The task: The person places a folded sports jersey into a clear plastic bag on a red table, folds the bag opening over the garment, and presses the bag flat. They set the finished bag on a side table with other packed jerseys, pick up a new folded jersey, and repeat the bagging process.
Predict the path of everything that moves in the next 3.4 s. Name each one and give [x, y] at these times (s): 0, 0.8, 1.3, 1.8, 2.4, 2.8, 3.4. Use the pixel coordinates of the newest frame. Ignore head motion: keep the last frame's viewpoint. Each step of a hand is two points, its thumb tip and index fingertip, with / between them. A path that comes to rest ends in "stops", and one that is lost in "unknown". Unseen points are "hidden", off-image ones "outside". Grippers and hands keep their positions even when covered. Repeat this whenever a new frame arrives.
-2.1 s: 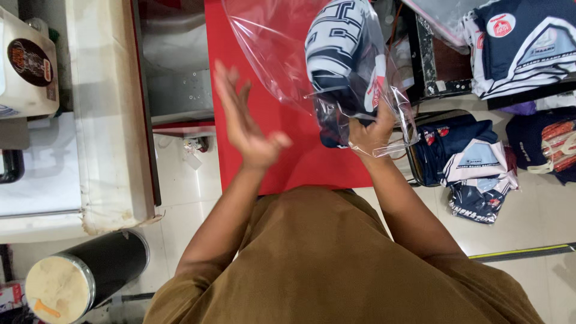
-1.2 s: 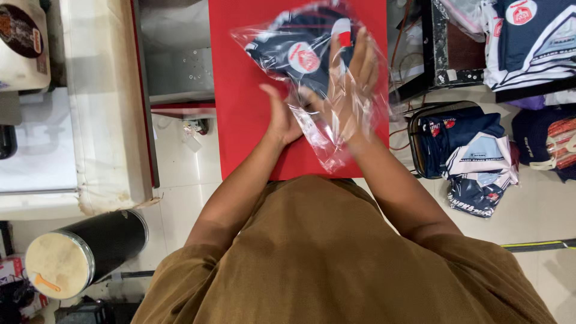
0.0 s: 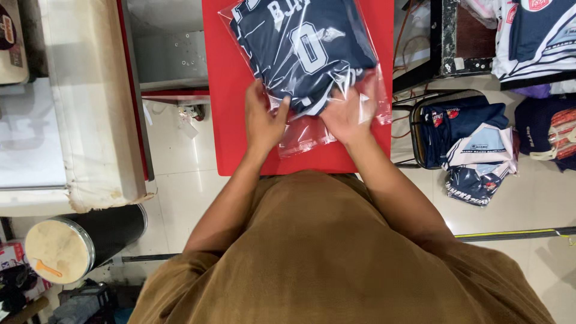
navy jersey number 0: [304, 47] [304, 43] outside [310, 40] [316, 57] [317, 59] [309, 61]
clear plastic bag: [311, 63] [310, 61] [316, 26] [315, 57] [319, 75] [319, 76] [313, 78]
left hand: [288, 95]/[259, 76] [282, 76]/[282, 91] outside [267, 96]/[268, 98] [270, 114]/[272, 117] [266, 113]/[268, 117] [258, 127]/[261, 118]
right hand: [363, 76]/[335, 69] [366, 35]/[382, 22] outside [374, 81]/[384, 67] [274, 128]/[269, 115] [283, 135]/[281, 126] [443, 121]/[444, 112]

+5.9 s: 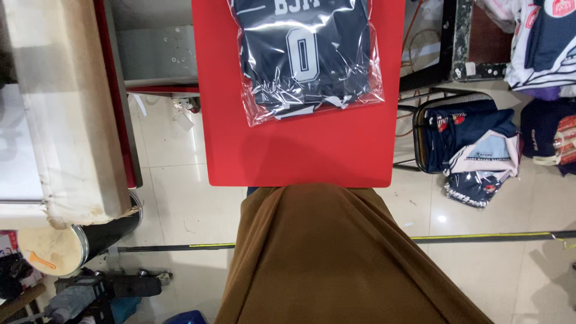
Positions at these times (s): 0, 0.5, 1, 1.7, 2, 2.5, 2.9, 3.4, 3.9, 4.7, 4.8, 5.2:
navy jersey number 0: [304, 50] [304, 50] [304, 50] [304, 32] [304, 33] [304, 33] [304, 34] [301, 29] [330, 119] [321, 120] stops
clear plastic bag: [308, 54] [308, 54] [308, 54] [304, 35] [304, 34] [304, 34] [304, 34] [301, 29] [330, 117] [322, 118] stops
left hand: [53, 188]/outside [61, 178]/outside [144, 156]/[57, 128] [309, 75]/[308, 41] [310, 71]/[307, 38] [308, 65]/[306, 31] [309, 63]/[306, 30] [288, 87]/[298, 75] [310, 51]/[298, 20] [321, 113]/[316, 83] [319, 112]/[315, 82] [287, 111]/[262, 90]

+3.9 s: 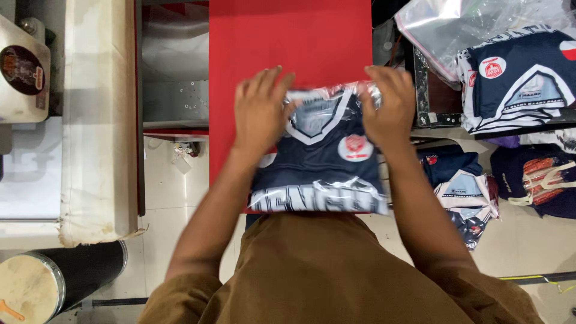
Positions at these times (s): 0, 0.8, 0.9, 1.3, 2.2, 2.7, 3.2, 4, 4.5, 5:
navy jersey number 0: [320, 151] [312, 162] [311, 162] [309, 158] [393, 187] [504, 231] [487, 207] stops
clear plastic bag: [320, 149] [312, 160] [311, 160] [309, 157] [392, 185] [505, 231] [487, 207] stops
navy jersey number 1: [520, 79] [520, 79] [520, 79] [520, 79] [520, 79] [510, 79] [535, 62] [545, 65] [541, 66] [485, 85]
left hand: [302, 99]/[292, 77] [312, 152]/[308, 127] [310, 151]/[307, 126] [282, 150]/[261, 131] [383, 179]/[383, 157] [430, 81]/[413, 76] [448, 62]/[440, 58] [467, 99]/[453, 83] [469, 79]/[450, 68] [414, 105]/[400, 58]
right hand: [358, 88]/[366, 72] [314, 153]/[323, 126] [313, 152]/[322, 126] [336, 154]/[354, 122] [413, 218]/[411, 210] [519, 228]/[551, 236] [505, 102]/[538, 71] [469, 99]/[500, 67] [452, 117]/[429, 110] [456, 121]/[454, 108]

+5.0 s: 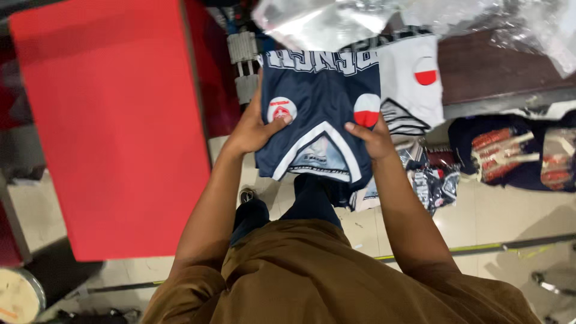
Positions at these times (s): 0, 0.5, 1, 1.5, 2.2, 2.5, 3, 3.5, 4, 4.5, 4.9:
navy jersey number 1: [320, 112] [95, 195] [112, 182] [107, 179] stops
clear plastic bag: hidden hidden hidden hidden [330, 4] [326, 3] [328, 1] [243, 61] [36, 171] [70, 177] [119, 129]
left hand: [289, 119]/[264, 69] [146, 166]/[124, 142] [162, 158]/[134, 134] [224, 125]/[220, 105] [292, 57]/[284, 32] [315, 49]/[296, 37] [306, 47]/[297, 38] [201, 89]/[207, 88] outside [30, 264]/outside [132, 225]/[123, 222]
right hand: [353, 123]/[356, 106] [200, 150]/[202, 105] [204, 144]/[203, 118] [274, 87]/[280, 77] [307, 51]/[310, 53] [313, 38]/[314, 36] [316, 28]/[315, 23] [222, 93]/[220, 87] [109, 180]/[123, 189] [165, 182]/[176, 181] [207, 165]/[228, 143]

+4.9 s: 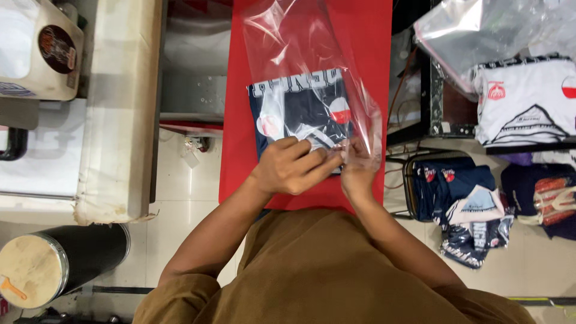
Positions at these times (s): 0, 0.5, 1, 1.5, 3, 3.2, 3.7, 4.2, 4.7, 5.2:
navy jersey number 1: [301, 112] [301, 112] [301, 112] [302, 121] [306, 117] [304, 111] [324, 136] [344, 207] [368, 150] [366, 114]
clear plastic bag: [311, 81] [327, 105] [315, 92] [318, 91] [344, 119] [334, 104] [328, 90] [326, 84] [307, 90] [350, 100]
left hand: [330, 162]/[343, 150] [318, 153]/[333, 137] [312, 154]/[325, 147] [293, 157]/[268, 134] [307, 173]/[283, 152] [335, 198]/[335, 162] [310, 143]/[317, 136] [299, 119]/[317, 98] [303, 152]/[330, 136] [363, 212]/[371, 191]
right hand: [345, 142]/[370, 125] [350, 139]/[379, 107] [344, 137]/[340, 134] [325, 155]/[355, 120] [310, 159]/[309, 123] [316, 146]/[313, 119] [343, 173]/[335, 141] [391, 234]/[372, 197] [378, 181]/[388, 164] [361, 167]/[371, 153]

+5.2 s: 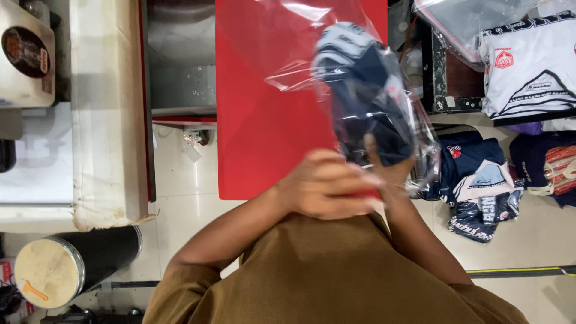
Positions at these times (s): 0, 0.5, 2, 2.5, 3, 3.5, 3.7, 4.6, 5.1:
navy jersey number 1: [364, 95] [321, 85] [329, 59] [332, 73] [333, 78] [332, 82] [329, 83] [325, 64] [326, 73]
clear plastic bag: [347, 81] [334, 105] [328, 80] [334, 95] [334, 98] [330, 103] [326, 107] [325, 81] [326, 75]
thin adhesive backing strip: hidden hidden hidden [339, 159] [352, 154] [400, 185] hidden hidden hidden
left hand: [366, 198]/[373, 177] [338, 161]/[344, 132] [300, 127]/[298, 122] [283, 138]/[284, 143] [282, 145]/[285, 146] [268, 148]/[267, 151] [264, 150]/[264, 152] [282, 144]/[287, 134] [272, 91]/[275, 111]
right hand: [364, 150]/[373, 135] [345, 142]/[354, 107] [339, 94]/[333, 92] [313, 167]/[309, 160] [283, 154]/[282, 145] [426, 210]/[421, 204] [467, 232]/[460, 223] [365, 143]/[366, 135] [377, 87]/[374, 103]

